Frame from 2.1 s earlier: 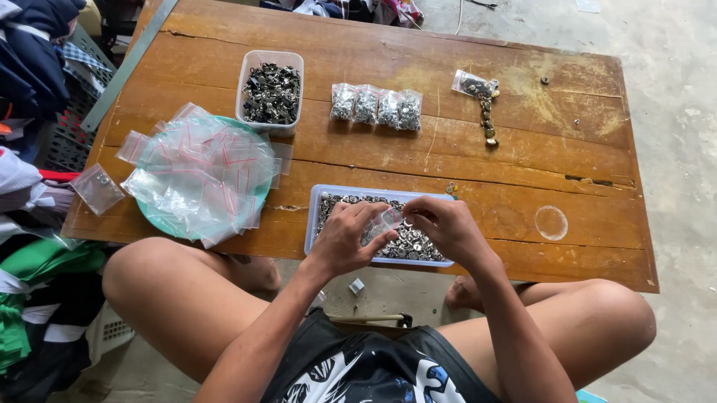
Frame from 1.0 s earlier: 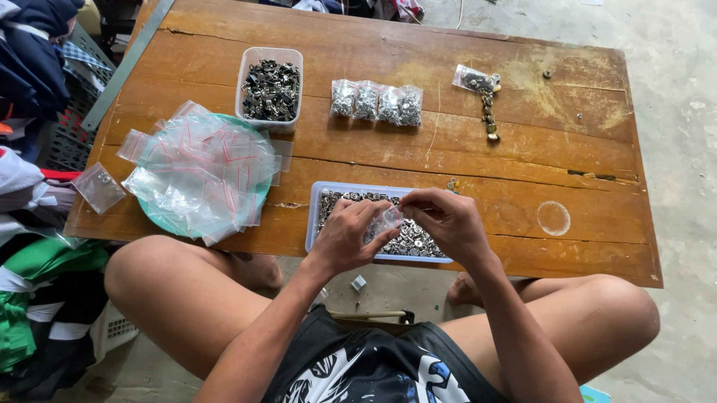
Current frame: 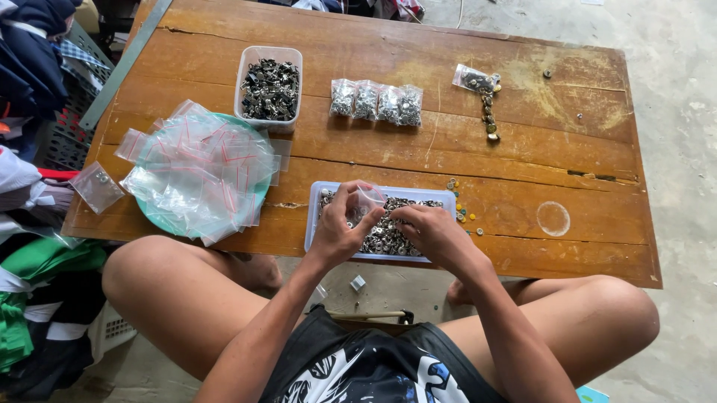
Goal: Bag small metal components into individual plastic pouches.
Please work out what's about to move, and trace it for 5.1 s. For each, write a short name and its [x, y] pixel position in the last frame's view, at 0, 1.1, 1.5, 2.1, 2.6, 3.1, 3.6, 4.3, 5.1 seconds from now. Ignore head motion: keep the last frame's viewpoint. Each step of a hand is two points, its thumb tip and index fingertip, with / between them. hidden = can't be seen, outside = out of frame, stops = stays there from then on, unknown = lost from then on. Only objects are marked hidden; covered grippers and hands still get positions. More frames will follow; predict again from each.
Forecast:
small clear zip pouch: [365, 205] [373, 211] [379, 213] [384, 220] [384, 216] [383, 215] [382, 218] [383, 221] [368, 206]
left hand: [387, 214]/[372, 188] [391, 217]/[383, 200] [396, 223]/[389, 203] [396, 229]/[392, 207] [395, 234]/[393, 199] [395, 231]/[392, 195] [394, 229]/[391, 201] [395, 229]/[394, 207] [391, 216]/[374, 190]
right hand: [400, 226]/[390, 217] [411, 222]/[399, 211] [409, 208]/[398, 202] [406, 212]/[387, 204] [404, 231]/[399, 218] [409, 221]/[403, 220] [411, 223]/[402, 213] [427, 206]/[410, 189] [397, 221]/[391, 217]

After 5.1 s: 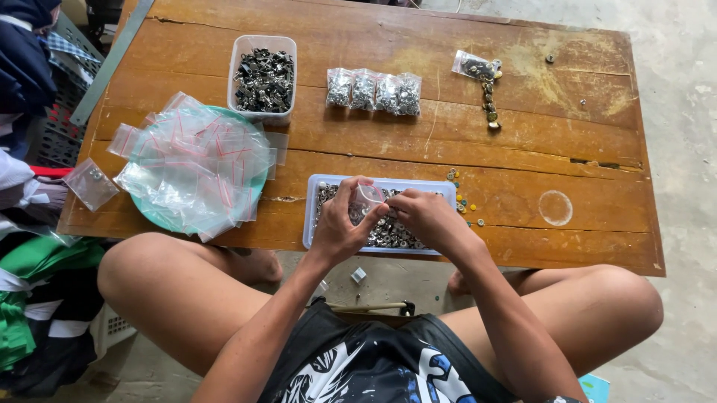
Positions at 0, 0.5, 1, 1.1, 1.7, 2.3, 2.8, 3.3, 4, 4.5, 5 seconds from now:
small clear zip pouch: [366, 199] [366, 202] [372, 205] [373, 205] [374, 208] [373, 206] [374, 207] [375, 207] [382, 217] stops
left hand: [389, 210]/[372, 183] [388, 209]/[374, 186] [392, 216]/[381, 190] [391, 216]/[382, 190] [392, 217]/[383, 192] [390, 218]/[382, 192] [392, 218]/[383, 192] [391, 218]/[383, 193] [395, 228]/[390, 201] stops
right hand: [396, 214]/[390, 210] [411, 209]/[406, 205] [411, 211]/[405, 206] [408, 208]/[401, 202] [408, 210]/[399, 203] [407, 208]/[396, 204] [407, 208]/[392, 204] [404, 207]/[392, 200] [398, 212]/[400, 204] [395, 216]/[392, 210] [405, 208]/[397, 200]

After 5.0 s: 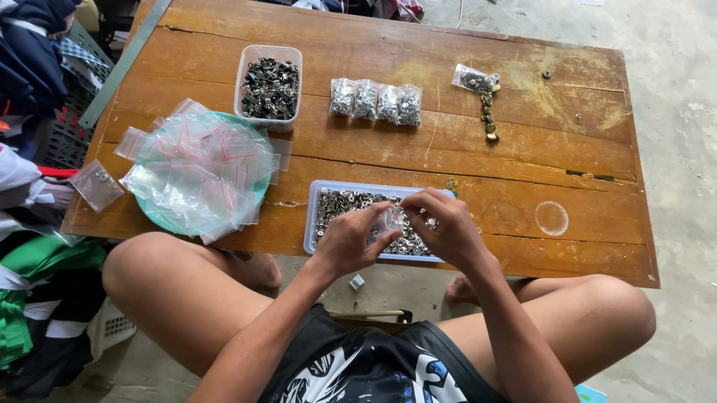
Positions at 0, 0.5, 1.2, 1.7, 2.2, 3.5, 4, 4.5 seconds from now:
small clear zip pouch: [385, 224] [366, 206] [365, 206] [367, 206] [382, 220] [371, 213] stops
left hand: [397, 234]/[395, 208] [386, 213]/[376, 193] [384, 210]/[374, 193] [386, 212]/[377, 196] [393, 231]/[389, 211] [387, 218]/[383, 204] stops
right hand: [407, 214]/[399, 206] [387, 242]/[380, 217] [414, 218]/[406, 210] [410, 221]/[402, 210] [404, 217]/[396, 203] [406, 221]/[401, 214] unknown

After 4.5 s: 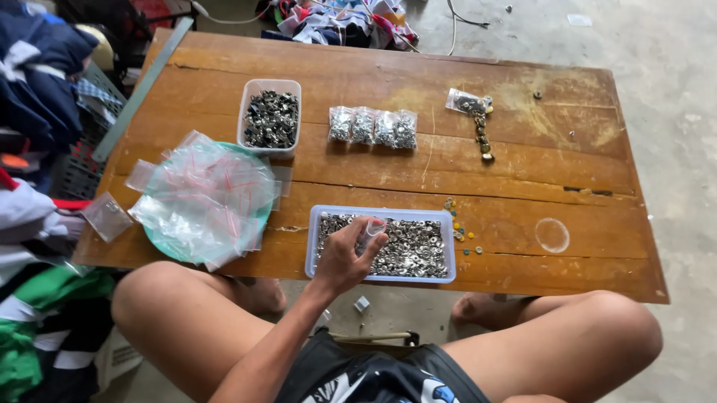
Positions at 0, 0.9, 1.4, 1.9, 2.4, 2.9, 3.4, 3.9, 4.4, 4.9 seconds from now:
small clear zip pouch: [371, 234] [372, 235] [374, 235] [384, 246] [382, 250] [372, 235] [374, 235] [375, 236] [383, 245] [381, 246]
left hand: [386, 237]/[381, 228] [391, 241]/[385, 228] [391, 242]/[386, 229] [399, 258]/[394, 238] [397, 259]/[394, 240] [386, 238]/[385, 228] [390, 241]/[385, 227] [392, 243]/[388, 229] [396, 251]/[391, 233] [396, 252]/[393, 235]
right hand: outside/[385, 397] [396, 251]/[395, 250] [404, 249]/[397, 248] [409, 236]/[397, 232] [402, 242]/[394, 237] [409, 246]/[398, 236] [404, 253]/[398, 245] [410, 242]/[398, 230] [406, 235]/[397, 224] [403, 241]/[391, 231]

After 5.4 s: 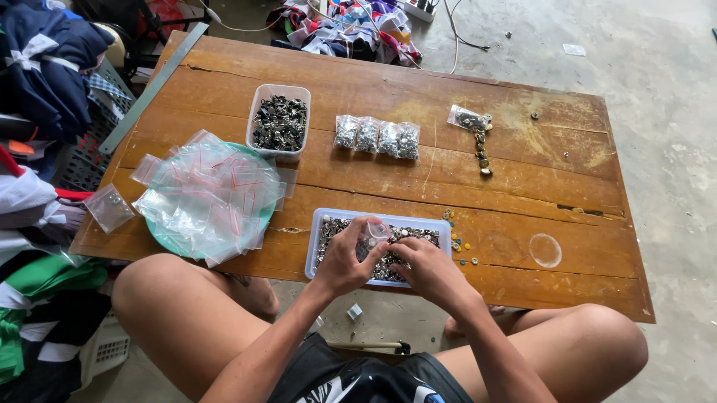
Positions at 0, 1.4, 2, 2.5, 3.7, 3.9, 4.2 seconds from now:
small clear zip pouch: [373, 237] [389, 250] [389, 252] [375, 240] [386, 247] stops
left hand: [389, 244]/[384, 223] [403, 261]/[396, 243] [401, 262]/[397, 247] [397, 246]/[390, 234] [403, 259]/[396, 241] stops
right hand: [395, 266]/[388, 248] [417, 244]/[407, 235] [411, 243]/[403, 233] [397, 265]/[395, 258] [413, 243]/[405, 232] [414, 237]/[406, 226] [408, 241]/[396, 234]

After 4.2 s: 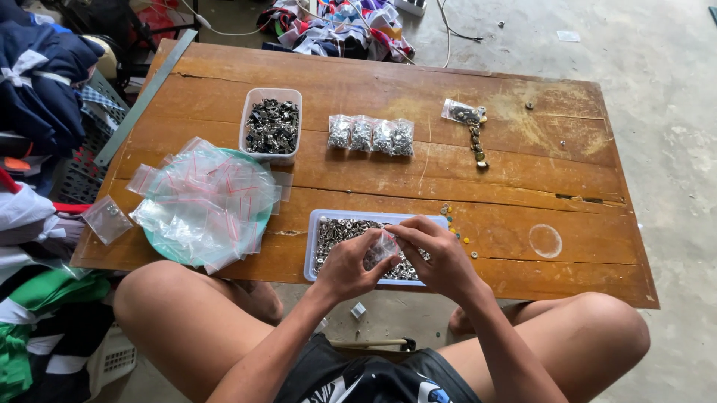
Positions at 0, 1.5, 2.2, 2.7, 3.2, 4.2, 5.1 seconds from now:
small clear zip pouch: [382, 250] [379, 246] [382, 248] [385, 254] [383, 255] [369, 240] [381, 247]
left hand: [396, 261]/[387, 240] [390, 252]/[387, 240] [393, 256]/[388, 243] [397, 266]/[391, 247] [398, 266]/[391, 247] [384, 242]/[385, 231] [392, 254]/[388, 237]
right hand: [399, 239]/[387, 233] [399, 252]/[396, 252] [410, 244]/[401, 236] [409, 247]/[395, 239] [402, 249]/[391, 239] [387, 259]/[382, 252] [396, 237]/[388, 228]

